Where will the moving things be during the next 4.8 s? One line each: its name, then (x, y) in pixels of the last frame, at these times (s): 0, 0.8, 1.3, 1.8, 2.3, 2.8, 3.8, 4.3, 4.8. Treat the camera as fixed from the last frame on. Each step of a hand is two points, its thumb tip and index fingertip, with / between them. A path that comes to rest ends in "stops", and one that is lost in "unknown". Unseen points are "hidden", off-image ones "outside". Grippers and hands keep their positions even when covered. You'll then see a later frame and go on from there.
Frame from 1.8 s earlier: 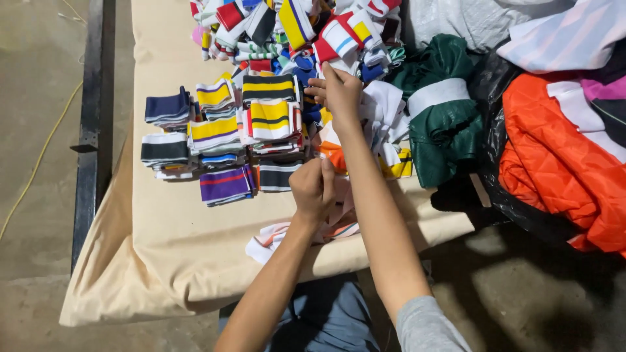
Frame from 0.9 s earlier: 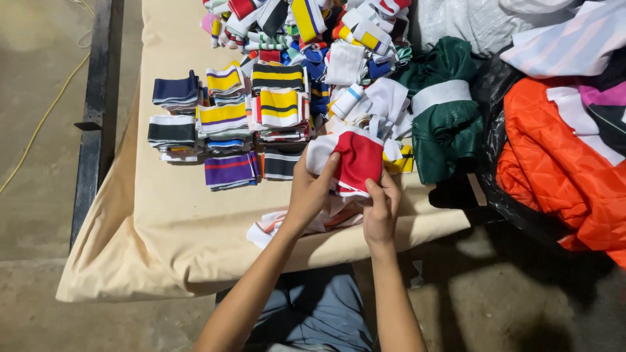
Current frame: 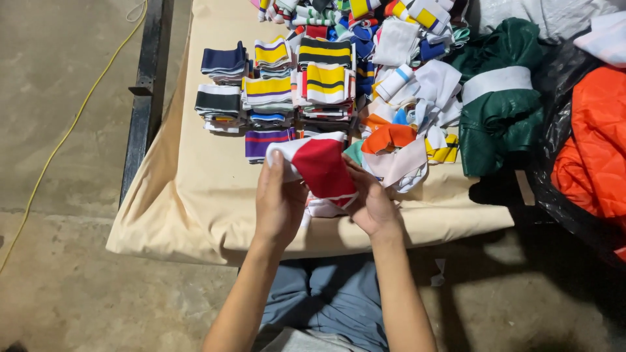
red and white fabric strip: (317, 167) (340, 177) (361, 187) (319, 177) (324, 175) (320, 175) stops
left hand: (275, 154)/(297, 141) (336, 208)/(324, 173) (292, 189)/(296, 188) (301, 176)/(292, 165) (318, 198)/(321, 153) (286, 165)/(303, 184) (313, 181)/(305, 191) (305, 179)/(303, 196) (316, 190)/(316, 186)
right hand: (349, 171)/(341, 161) (377, 161)/(373, 152) (436, 157)/(439, 153) (317, 176)/(322, 171) (327, 164)/(332, 178) (316, 176)/(328, 159) (332, 166)/(330, 175) (319, 173)/(325, 165) (342, 160)/(330, 171)

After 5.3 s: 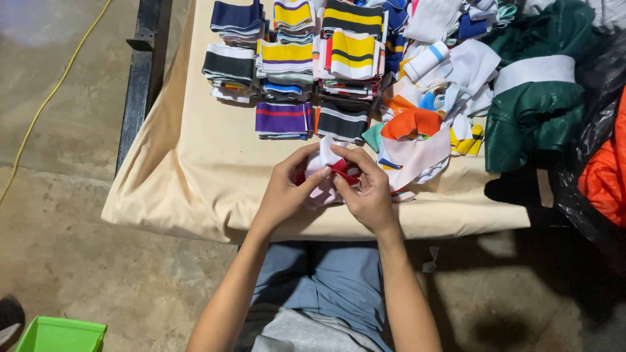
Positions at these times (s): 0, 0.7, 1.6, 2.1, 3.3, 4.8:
red and white fabric strip: (328, 170) (331, 168) (337, 167) (339, 168) (341, 172) (337, 173)
left hand: (327, 167)/(326, 144) (331, 165)/(317, 160) (329, 151)/(322, 140) (309, 156)/(321, 132) (323, 169)/(323, 126) (328, 159)/(337, 156)
right hand: (331, 176)/(331, 144) (342, 153)/(342, 147) (340, 156)/(345, 158) (341, 161)/(351, 152) (340, 155)/(351, 158) (343, 155)/(349, 155)

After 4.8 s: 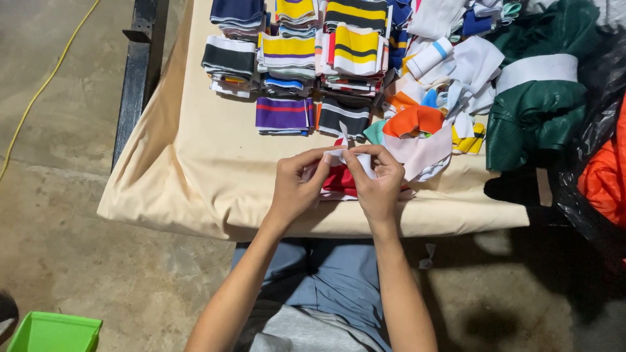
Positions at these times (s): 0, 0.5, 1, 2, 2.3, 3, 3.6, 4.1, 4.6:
red and white fabric strip: (339, 172) (334, 174) (331, 172) (330, 171) (330, 170) (330, 171) (336, 174) (350, 172) (334, 150)
left hand: (330, 157)/(339, 154) (314, 150)/(326, 158) (300, 147)/(314, 152) (304, 145)/(313, 142) (303, 145)/(314, 140) (300, 142)/(312, 137) (319, 150)/(332, 151) (342, 147)/(351, 144) (311, 93)/(328, 81)
right hand: (345, 154)/(351, 153) (338, 158)/(346, 157) (338, 160)/(345, 161) (341, 158)/(352, 158) (342, 156)/(355, 158) (347, 154)/(358, 156) (360, 151)/(370, 153) (361, 147)/(368, 128) (348, 193)/(346, 189)

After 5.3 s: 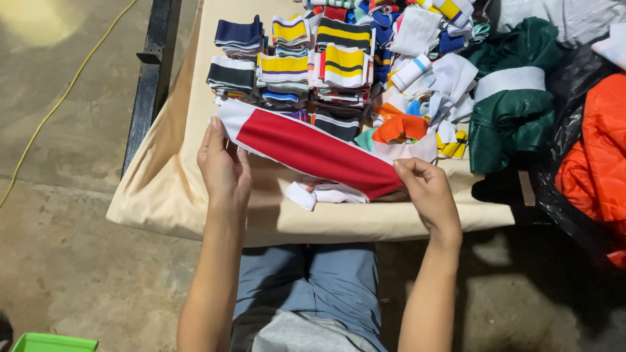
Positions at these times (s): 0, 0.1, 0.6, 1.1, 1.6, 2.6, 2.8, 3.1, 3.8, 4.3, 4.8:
red and white fabric strip: (313, 152) (312, 152) (324, 165) (331, 167) (344, 167) (317, 164) (317, 165) (308, 167) (317, 171) (326, 159) (323, 168)
left hand: (215, 121)/(221, 114) (218, 125)/(225, 118) (235, 157)/(243, 151) (272, 161)/(240, 136) (272, 152)/(260, 132) (263, 148)/(266, 136) (272, 152)/(265, 138) (272, 151)/(264, 135) (287, 148)/(281, 124) (283, 138)/(279, 120) (281, 153)/(279, 140)
right hand: (400, 163)/(402, 178) (392, 163)/(393, 173) (389, 169)/(405, 144) (407, 155)/(403, 150) (425, 152)/(421, 149) (284, 159)/(284, 156) (272, 164)/(266, 156) (337, 157)/(348, 156) (344, 159)/(328, 160) (353, 148)/(348, 143) (361, 153)/(356, 160)

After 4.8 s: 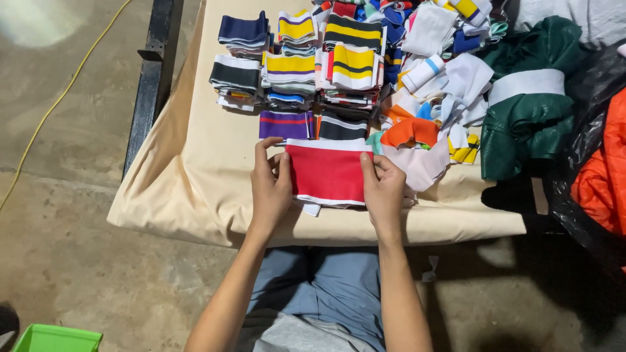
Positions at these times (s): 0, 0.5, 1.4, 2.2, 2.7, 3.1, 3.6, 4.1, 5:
red and white fabric strip: (327, 173) (314, 172) (325, 172) (317, 170) (317, 170) (321, 174) (317, 173) (322, 170) (323, 174)
left hand: (284, 158)/(282, 144) (295, 160)/(288, 141) (316, 169)/(311, 140) (317, 173)/(308, 143) (321, 173)/(318, 155) (324, 180)/(327, 165) (326, 184)/(330, 160) (318, 173)/(310, 170) (319, 181)/(307, 142)
right hand: (367, 157)/(361, 164) (320, 156)/(324, 153) (330, 168)/(331, 158) (328, 170)/(339, 145) (328, 169)/(323, 160) (334, 167)/(327, 163) (332, 169)/(324, 166) (338, 165)/(331, 162) (332, 170)/(333, 160)

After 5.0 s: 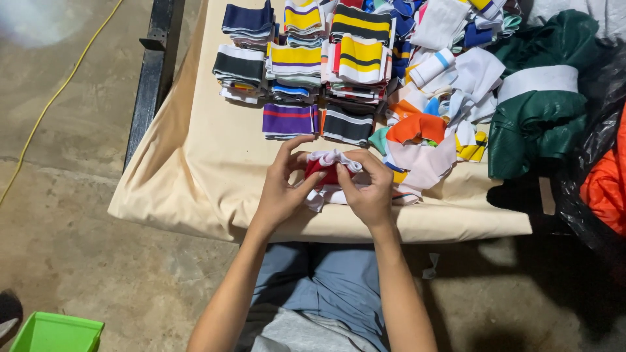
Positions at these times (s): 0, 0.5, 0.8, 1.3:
red and white fabric strip: (328, 168) (321, 160) (325, 169) (352, 125)
left hand: (323, 175)/(313, 135) (304, 160)/(307, 144) (311, 162)/(317, 149) (334, 121)/(327, 99)
right hand: (337, 164)/(339, 154) (343, 170)/(346, 134) (346, 162)/(365, 131) (370, 115)/(382, 108)

